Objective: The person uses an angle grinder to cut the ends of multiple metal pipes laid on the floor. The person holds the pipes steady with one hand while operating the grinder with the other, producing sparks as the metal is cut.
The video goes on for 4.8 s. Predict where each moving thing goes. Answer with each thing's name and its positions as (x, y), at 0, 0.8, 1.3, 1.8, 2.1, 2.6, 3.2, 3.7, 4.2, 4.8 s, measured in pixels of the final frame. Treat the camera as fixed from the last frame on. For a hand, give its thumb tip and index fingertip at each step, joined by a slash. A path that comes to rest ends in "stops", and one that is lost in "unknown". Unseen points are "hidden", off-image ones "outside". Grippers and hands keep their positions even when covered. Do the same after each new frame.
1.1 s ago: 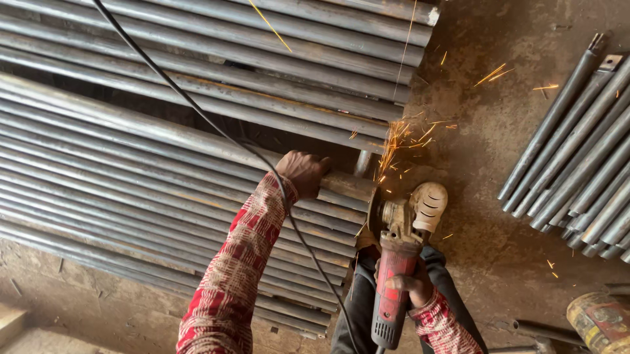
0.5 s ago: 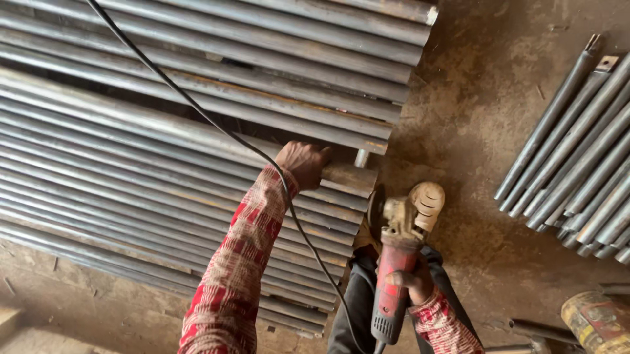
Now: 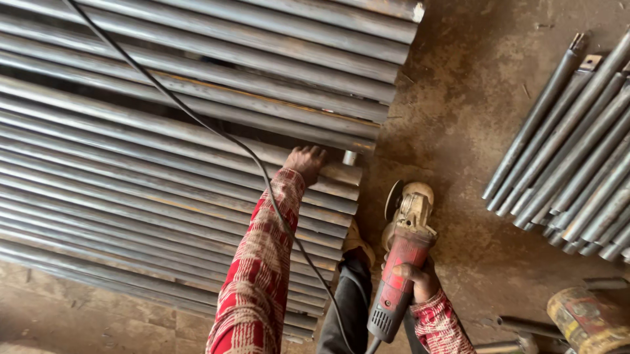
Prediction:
red angle grinder: (404, 261) (414, 265) (396, 297) (379, 301) (378, 302) stops
long steel pipe: (178, 147) (178, 147) (191, 204) (186, 223) (173, 227) (155, 234) (153, 239) (151, 237) (153, 241) (146, 252)
left hand: (314, 171)/(323, 153) (314, 189)/(310, 173) (303, 199)/(304, 179) (299, 202)/(301, 182) (302, 200)/(305, 178) (302, 200)/(305, 180) (300, 201)/(301, 187) (301, 200)/(300, 189) (303, 200)/(302, 192) (303, 203)/(302, 196)
right hand: (400, 268)/(395, 250) (409, 272)/(404, 252) (394, 304)/(385, 286) (379, 307)/(368, 287) (378, 310)/(367, 290) (374, 313)/(365, 292) stops

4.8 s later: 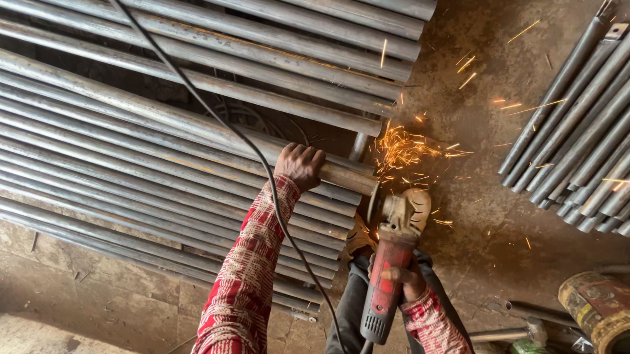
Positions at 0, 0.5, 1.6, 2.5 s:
red angle grinder: (390, 265) (388, 264) (388, 263) (421, 255)
long steel pipe: (189, 121) (187, 119) (190, 121) (206, 110)
left hand: (319, 164)/(318, 157) (315, 162)/(319, 148) (318, 160)/(318, 153) (323, 154)/(332, 133)
right hand: (387, 272)/(378, 255) (386, 273)/(377, 259) (384, 271)/(378, 251) (422, 258)/(414, 240)

